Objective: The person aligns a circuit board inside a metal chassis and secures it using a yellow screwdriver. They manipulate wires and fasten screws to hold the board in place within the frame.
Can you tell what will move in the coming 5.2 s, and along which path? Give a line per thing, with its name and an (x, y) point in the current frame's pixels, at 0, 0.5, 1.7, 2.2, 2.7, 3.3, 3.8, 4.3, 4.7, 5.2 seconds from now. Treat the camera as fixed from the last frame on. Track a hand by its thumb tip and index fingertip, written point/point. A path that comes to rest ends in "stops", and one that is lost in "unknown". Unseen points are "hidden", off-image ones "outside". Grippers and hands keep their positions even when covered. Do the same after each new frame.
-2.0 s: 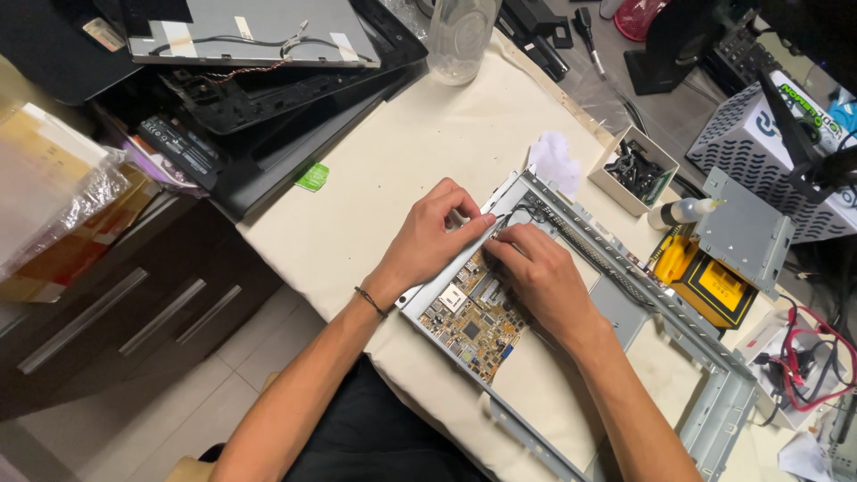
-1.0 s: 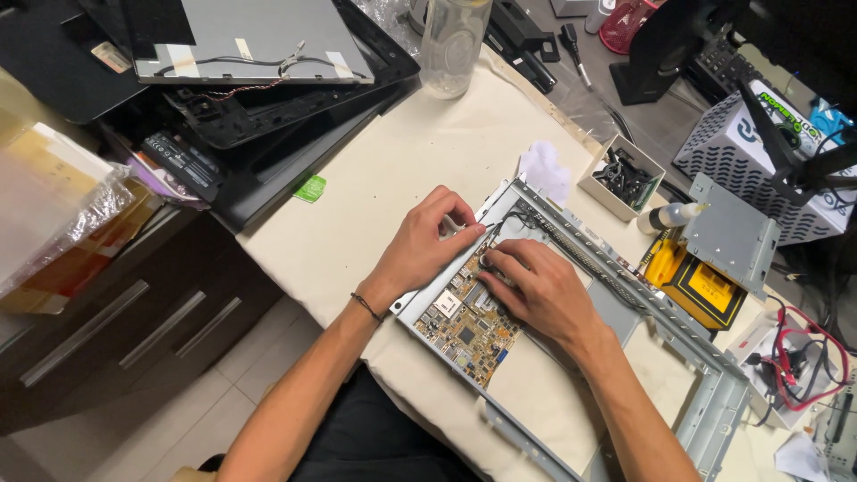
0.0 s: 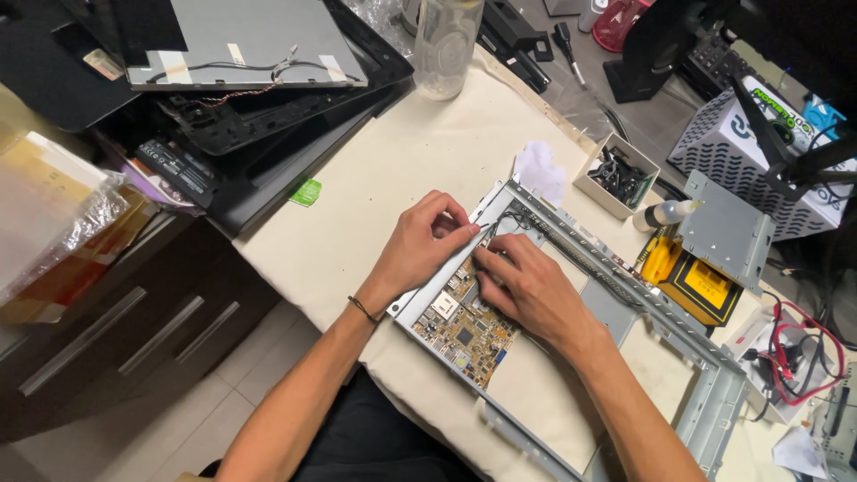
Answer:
coiled black cable: (519, 271) (539, 277) (550, 289) stops
thin black wire: (491, 226) (494, 225) (498, 235) (509, 222) (511, 223) (522, 221) (522, 221) (519, 220) (520, 220) (531, 224)
left hand: (474, 231)/(467, 227) (480, 230)/(474, 225) (509, 256)/(510, 234) (497, 261)/(491, 257) (489, 258)/(491, 262) (508, 260)/(496, 267) (498, 259)/(485, 263) (487, 257)/(479, 256) (490, 257)/(487, 254) (480, 246)/(506, 244)
right hand: (475, 277)/(471, 254) (532, 283)/(528, 266) (568, 287)/(566, 291) (569, 289)/(567, 291) stops

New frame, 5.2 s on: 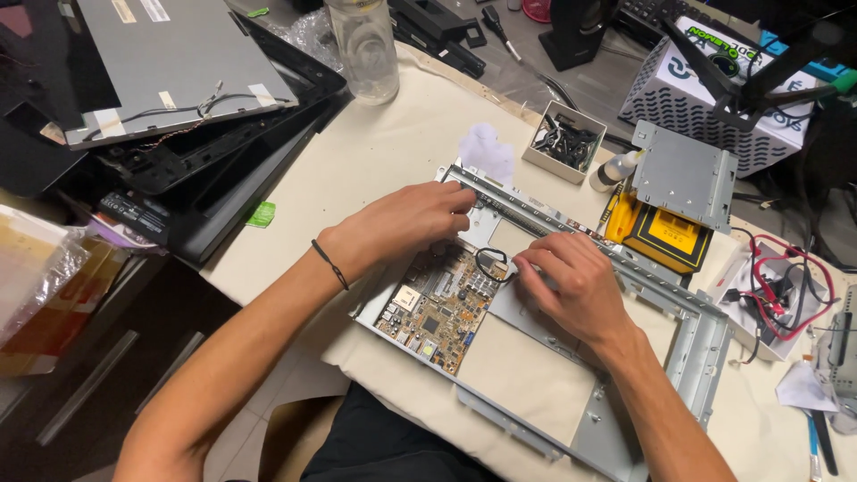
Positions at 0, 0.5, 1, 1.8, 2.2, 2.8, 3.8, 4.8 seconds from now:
yellow-handled screwdriver: (620, 217) (620, 217) (620, 217) (613, 215) (604, 222) (807, 373) (781, 374) (835, 432)
shallow white cardboard tray: (771, 297) (771, 297) (771, 297) (771, 297) (771, 297) (771, 297) (771, 297) (820, 338)
thin black wire: (478, 205) (450, 212) stops
left hand: (430, 235)/(453, 229) (432, 238)/(431, 225) (451, 265)/(446, 237) (424, 253)/(420, 212) (413, 269)/(414, 218) (405, 278)/(406, 222) (619, 353)/(630, 336) (626, 360)/(636, 346)
right hand: (519, 260)/(520, 261) (527, 257)/(526, 259) (512, 270)/(515, 277) (624, 233)/(621, 230) (611, 230)/(609, 234) (797, 382)/(812, 358) (780, 371)/(777, 357) (835, 408)/(834, 398)

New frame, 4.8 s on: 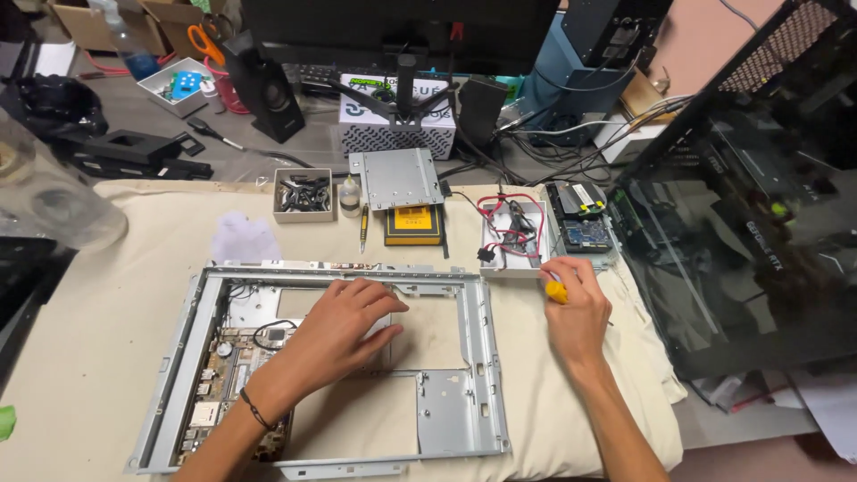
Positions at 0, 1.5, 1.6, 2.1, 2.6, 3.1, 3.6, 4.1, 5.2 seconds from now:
yellow-handled screwdriver: (556, 291) (501, 435) (488, 432) (466, 430) (467, 435) stops
shallow white cardboard tray: (513, 238) (428, 366) (416, 366) (402, 374) (404, 375) (405, 365) (408, 365) (408, 371) (414, 377)
bundle of red and black cables: (510, 228) (510, 228) (510, 228) (427, 319) (428, 313) (452, 203) (487, 217) (461, 226) (461, 226)
left hand: (396, 330)/(403, 315) (358, 341)/(357, 326) (365, 349)/(363, 330) (412, 340)/(407, 313) (398, 328)/(399, 336) (440, 216)/(433, 210) (481, 220)/(473, 224) (413, 349)/(427, 335) (510, 258)/(514, 269)
right hand: (546, 276)/(541, 270) (474, 408)/(475, 401) (464, 404)/(463, 402) (445, 405)/(445, 404) (446, 410)/(443, 403) stops

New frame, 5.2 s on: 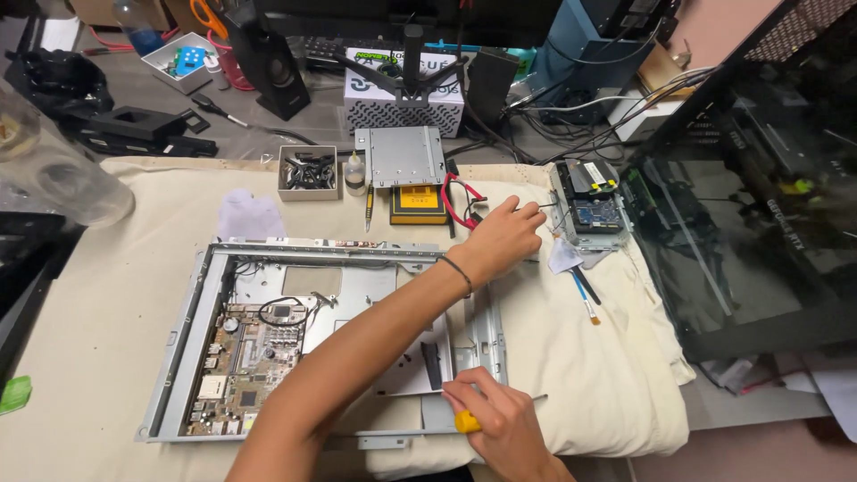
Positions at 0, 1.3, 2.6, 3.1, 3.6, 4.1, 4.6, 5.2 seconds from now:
yellow-handled screwdriver: (469, 422) (464, 419) (472, 404) (462, 419) (380, 424) (383, 428) (396, 419) (388, 392)
shallow white cardboard tray: (415, 359) (413, 345) (414, 344) (406, 337) (315, 354) (315, 360) (333, 353) (332, 371)
black plastic hinge cover: (431, 364) (471, 313) (515, 262) stops
small wireless circuit card: (424, 315) (424, 315) (424, 315) (424, 315) (424, 315) (333, 329) (329, 333) (355, 351)
left hand: (515, 242)/(520, 252) (451, 300)/(467, 297) (400, 300)/(394, 294) (326, 340)/(325, 333) (299, 327)/(302, 322) (296, 334)/(298, 335) (304, 331)/(302, 336) (330, 345)/(324, 349)
right hand: (450, 395)/(447, 389) (451, 395)/(447, 392) (445, 388)/(443, 385) (437, 389)/(443, 384) (366, 395)/(358, 388) (375, 405)/(363, 392) (378, 397)/(375, 389) (351, 389)/(349, 362)

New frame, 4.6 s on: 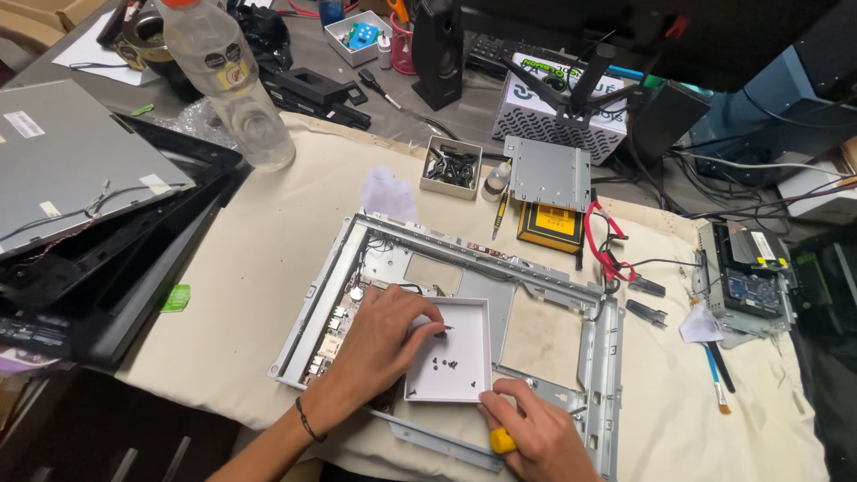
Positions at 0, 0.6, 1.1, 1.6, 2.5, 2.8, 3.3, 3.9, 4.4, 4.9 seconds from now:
yellow-handled screwdriver: (503, 440) (514, 414) (498, 391) (504, 387) (511, 379) (510, 384) (515, 382) (523, 377) stops
shallow white cardboard tray: (449, 351) (452, 372) stops
small wireless circuit card: (439, 328) (457, 353) (458, 358) (453, 357) (448, 367) hidden hidden hidden hidden hidden
left hand: (440, 325)/(435, 328) (460, 345)/(451, 347) (459, 383)/(458, 347) (449, 376)/(445, 345) (445, 374)/(447, 363) (463, 383)/(462, 356) (459, 381)/(469, 356) (454, 360)/(455, 363) (457, 367)/(460, 363) (466, 374)/(468, 359)
right hand: (488, 410)/(487, 402) (474, 397)/(479, 370) (462, 370)/(466, 352) (468, 371)/(468, 358) (474, 370)/(473, 365) (471, 374)/(470, 367) (465, 375)/(468, 358) (474, 372)/(473, 370) stops

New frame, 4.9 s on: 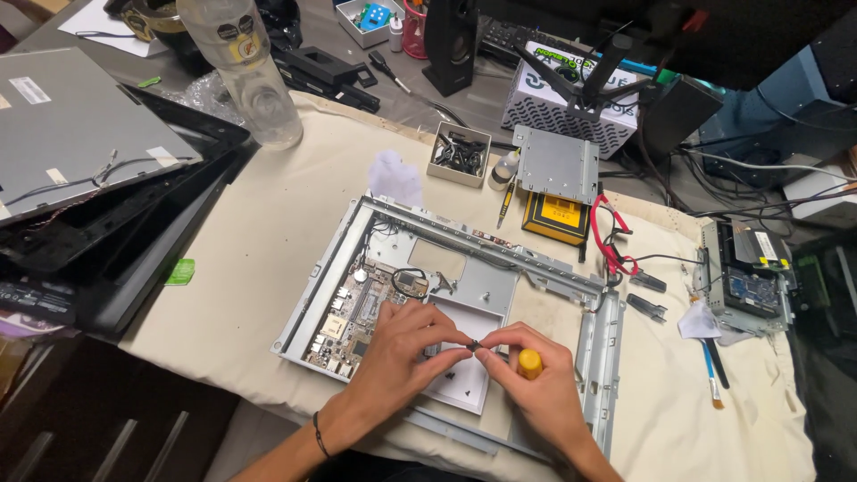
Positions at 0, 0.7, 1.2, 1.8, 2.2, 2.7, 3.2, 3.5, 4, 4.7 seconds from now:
yellow-handled screwdriver: (529, 361) (521, 366) (513, 372) (511, 379) (514, 377) (508, 376) (515, 390) (514, 382) stops
left hand: (470, 358)/(471, 343) (459, 344)/(461, 337) (462, 344)/(459, 345) (467, 354)/(465, 359) (462, 345)/(465, 349) (460, 337)/(463, 339) (468, 351)/(469, 354) (461, 343)/(463, 343) (469, 356)/(470, 342) (466, 359)/(464, 353)
right hand: (480, 354)/(479, 349) (479, 353)/(479, 350) (471, 358)/(476, 352) (466, 370)/(476, 359) stops

